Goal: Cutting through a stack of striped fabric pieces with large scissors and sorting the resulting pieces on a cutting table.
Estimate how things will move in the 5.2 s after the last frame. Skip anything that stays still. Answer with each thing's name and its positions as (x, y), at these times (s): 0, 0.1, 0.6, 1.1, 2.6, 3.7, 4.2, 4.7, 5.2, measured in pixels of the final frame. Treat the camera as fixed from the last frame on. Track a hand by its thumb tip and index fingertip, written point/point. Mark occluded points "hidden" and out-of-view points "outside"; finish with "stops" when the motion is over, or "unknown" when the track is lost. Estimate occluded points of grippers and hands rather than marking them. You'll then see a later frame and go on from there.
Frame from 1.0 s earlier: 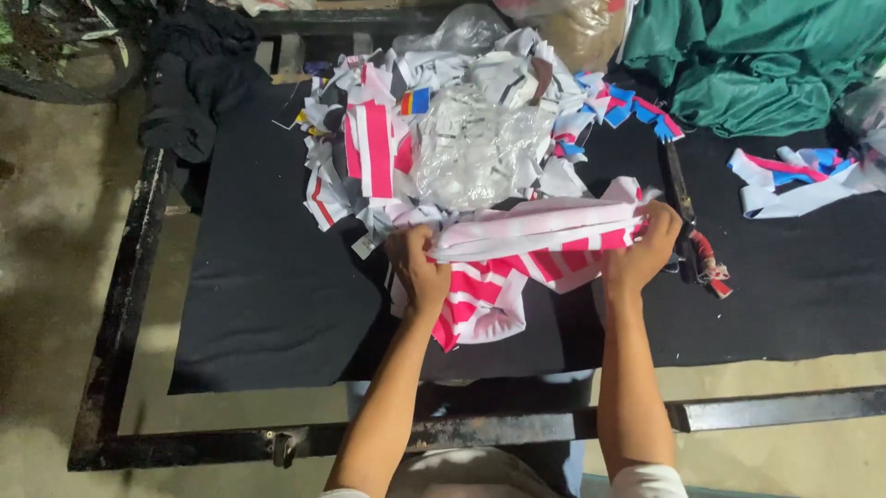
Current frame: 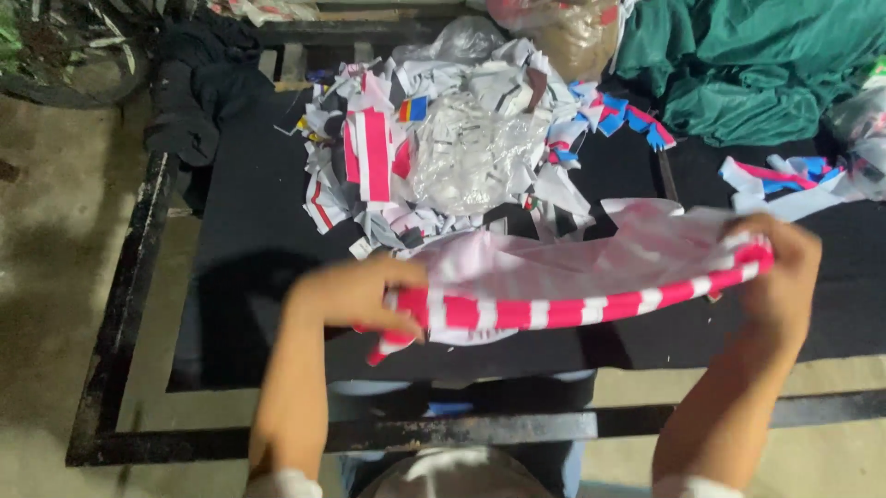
pink and white striped fabric piece: (568, 284) (561, 256) (519, 178) (531, 185) stops
large scissors with wrapped handles: (670, 191) (670, 191) (670, 191) (670, 191) (654, 227) (650, 179) (466, 203) (449, 296) (434, 281)
left hand: (422, 323)/(420, 297) (423, 264)/(420, 260) (423, 213)/(387, 195) (435, 221)/(411, 204) (440, 219)/(433, 220) (439, 218)/(431, 218) (436, 213)/(431, 210) (435, 211)/(429, 205) (424, 215)/(417, 212)
right hand: (736, 244)/(741, 251) (735, 185)/(738, 204) (549, 216)/(575, 181) (584, 231)/(586, 225) (674, 260)/(672, 260) (665, 229)/(673, 221) (599, 299)/(524, 280) (514, 374)/(486, 369) (480, 366)/(475, 364)

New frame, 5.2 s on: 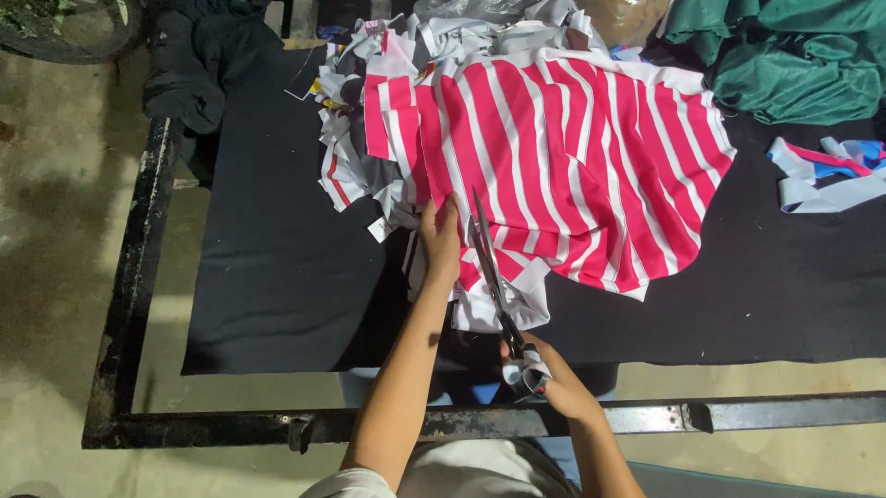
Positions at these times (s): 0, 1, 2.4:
large scissors with wrapped handles: (500, 304) (494, 284) (492, 280)
right hand: (513, 367)/(506, 363) (500, 336)/(492, 340) (507, 344)/(502, 341)

